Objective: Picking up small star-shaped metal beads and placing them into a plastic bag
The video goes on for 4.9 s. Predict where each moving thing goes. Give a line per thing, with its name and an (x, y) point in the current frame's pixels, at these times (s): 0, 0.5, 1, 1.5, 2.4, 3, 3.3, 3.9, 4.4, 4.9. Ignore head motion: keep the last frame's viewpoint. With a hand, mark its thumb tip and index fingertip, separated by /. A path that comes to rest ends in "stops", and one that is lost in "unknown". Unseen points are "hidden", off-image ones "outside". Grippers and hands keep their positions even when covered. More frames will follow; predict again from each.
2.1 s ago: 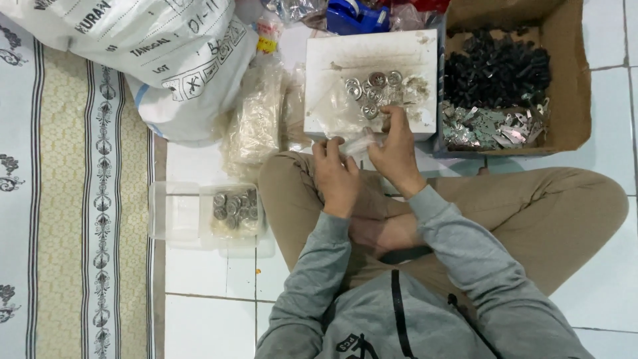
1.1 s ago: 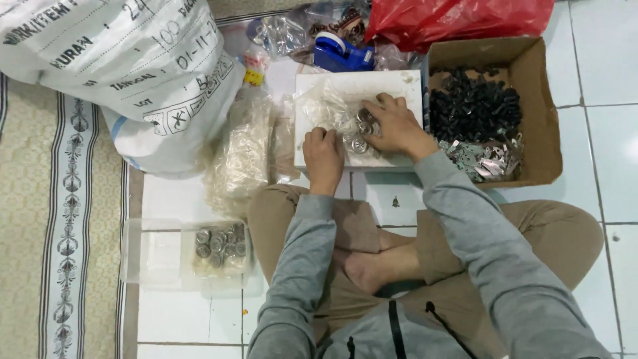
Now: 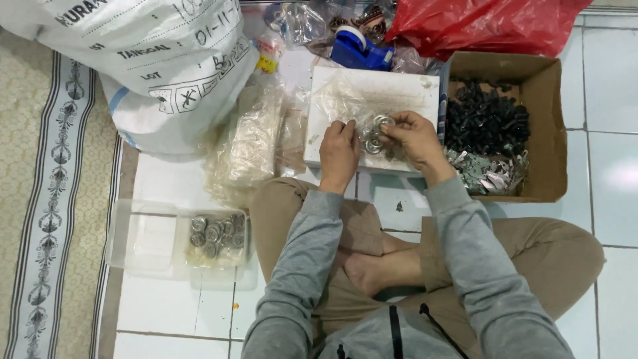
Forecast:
small clear plastic bag: (343, 106) (343, 98) (345, 110) (351, 100) (342, 98) (334, 97) (332, 96) (334, 100) (339, 102) (353, 102)
bunch of silver metal rings: (376, 134) (368, 131) (352, 124) (353, 111) (345, 103) (334, 99) (333, 99) (335, 104) (338, 105) (350, 104)
left hand: (353, 135)/(354, 124) (356, 133)/(361, 118) (347, 127)/(353, 118) (345, 128)/(349, 120) (355, 123)/(358, 117) (353, 131)/(351, 114) (353, 127)/(353, 119) (357, 122)/(357, 115) (356, 127)/(364, 116) (361, 133)/(364, 111)
right hand: (382, 126)/(390, 117) (368, 120)/(370, 116) (356, 128)/(360, 99) (361, 138)/(362, 117) (365, 119)/(376, 108) (367, 152)/(375, 122) (370, 148)/(378, 125) (367, 124)/(379, 117) (368, 119)/(378, 111) (373, 122)/(374, 119)

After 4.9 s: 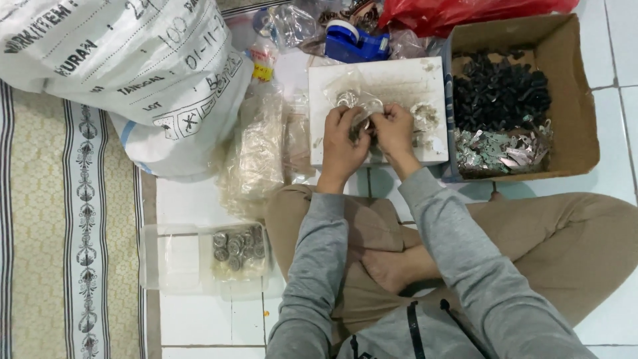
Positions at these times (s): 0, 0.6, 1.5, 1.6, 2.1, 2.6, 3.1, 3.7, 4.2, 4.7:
left hand: (362, 130)/(361, 108) (353, 129)/(354, 122) (348, 117)/(347, 105) (349, 118)/(348, 110) (355, 120)/(353, 108) (359, 112)/(361, 108) (357, 114)/(361, 110) (347, 140)/(342, 135) (367, 126)/(366, 121) (361, 135)/(362, 126)
right hand: (375, 115)/(375, 111) (373, 120)/(378, 111) (372, 114)/(377, 115) (375, 114)/(377, 104) (373, 130)/(379, 118) (378, 118)/(385, 114) (375, 101)/(389, 89) (381, 116)/(380, 116) (379, 123)/(379, 133) (382, 129)/(379, 119)

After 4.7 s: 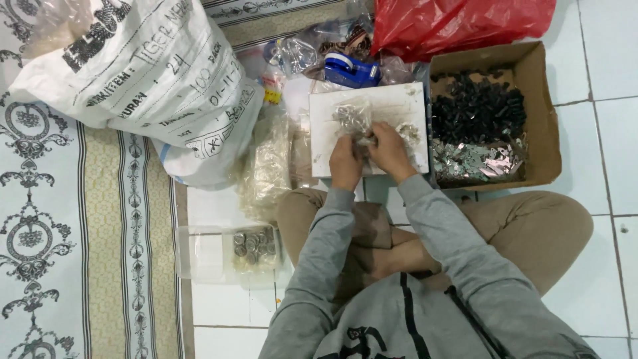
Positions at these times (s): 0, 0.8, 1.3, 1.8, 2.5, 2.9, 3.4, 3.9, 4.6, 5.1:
small clear plastic bag: (352, 118) (355, 130) (361, 137) (356, 134) (351, 136) (369, 128) (361, 129) (362, 131) (362, 130) (358, 125)
bunch of silver metal rings: (348, 116) (352, 125) (359, 132) (353, 127) (349, 131) (364, 120) (358, 119) stops
left hand: (354, 150)/(355, 143) (367, 167)/(364, 159) (353, 144)/(358, 120) (371, 179)/(367, 163) (364, 190)/(352, 169) (363, 128)/(357, 109) (360, 181)/(363, 172) (362, 168)/(362, 167) (355, 165)/(358, 162) (364, 151)/(358, 143)
right hand: (371, 145)/(368, 136) (381, 151)/(376, 151) (385, 175)/(378, 176) (372, 148)/(360, 142) (365, 139)/(353, 120) (375, 183)/(366, 165) (378, 170)/(373, 164) (373, 177)/(372, 154) (380, 157)/(378, 154) (379, 138)/(376, 137)

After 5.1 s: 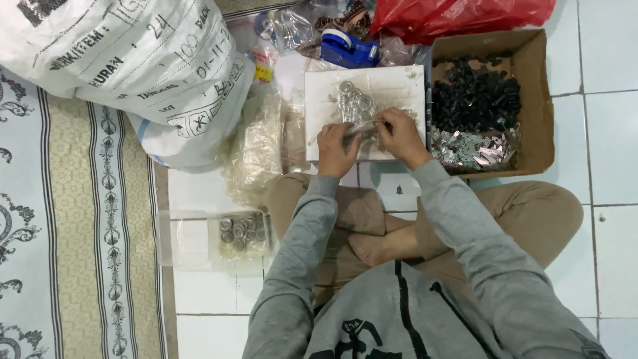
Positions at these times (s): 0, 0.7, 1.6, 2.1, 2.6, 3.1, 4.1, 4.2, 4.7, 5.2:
small clear plastic bag: (355, 108) (355, 101) (352, 95) (352, 94) (352, 93) (351, 96) (356, 100) (357, 98) (362, 124) (366, 122)
bunch of silver metal rings: (354, 105) (354, 99) (352, 93) (352, 93) (352, 91) (349, 95) (355, 99) (356, 97) (362, 123) (366, 121)
left hand: (360, 135)/(354, 127) (376, 136)/(369, 116) (378, 133)/(367, 112) (379, 133)/(367, 113) (378, 130)/(367, 112) (379, 135)/(368, 118) (370, 139)/(366, 120) (370, 135)/(367, 120) (345, 111)/(350, 108) (356, 127)/(349, 105)
right hand: (377, 122)/(373, 121) (376, 119)/(381, 106) (365, 43)/(364, 46) (376, 44)/(377, 43) (382, 42)/(379, 36) (367, 113)/(364, 100) (371, 101)/(391, 98) (391, 99)/(396, 95) (380, 114)/(380, 105) (376, 107)/(383, 77)

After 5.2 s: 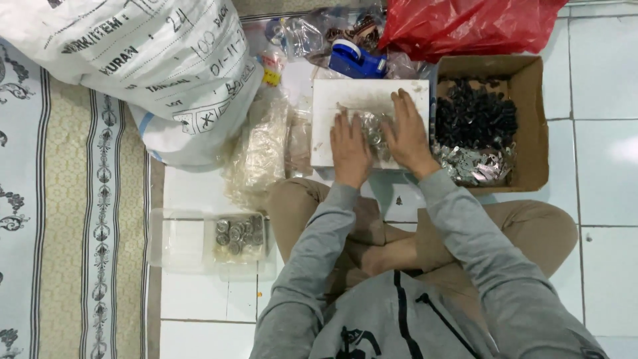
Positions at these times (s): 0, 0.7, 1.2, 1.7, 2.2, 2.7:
small clear plastic bag: (373, 132) (371, 130) (321, 168) (239, 244) (248, 241) (275, 234)
bunch of silver metal rings: (373, 131) (370, 130) (321, 168) (240, 244) (248, 239) (276, 231)
left hand: (361, 136)/(356, 115) (357, 135)/(347, 128) (300, 177)/(286, 161) (247, 269)/(218, 267) (265, 252)/(254, 239) (400, 211)/(403, 200)
right hand: (383, 118)/(392, 90) (387, 128)/(397, 119) (336, 146)/(337, 144) (245, 226)/(241, 218) (252, 251)/(254, 245) (485, 169)/(490, 160)

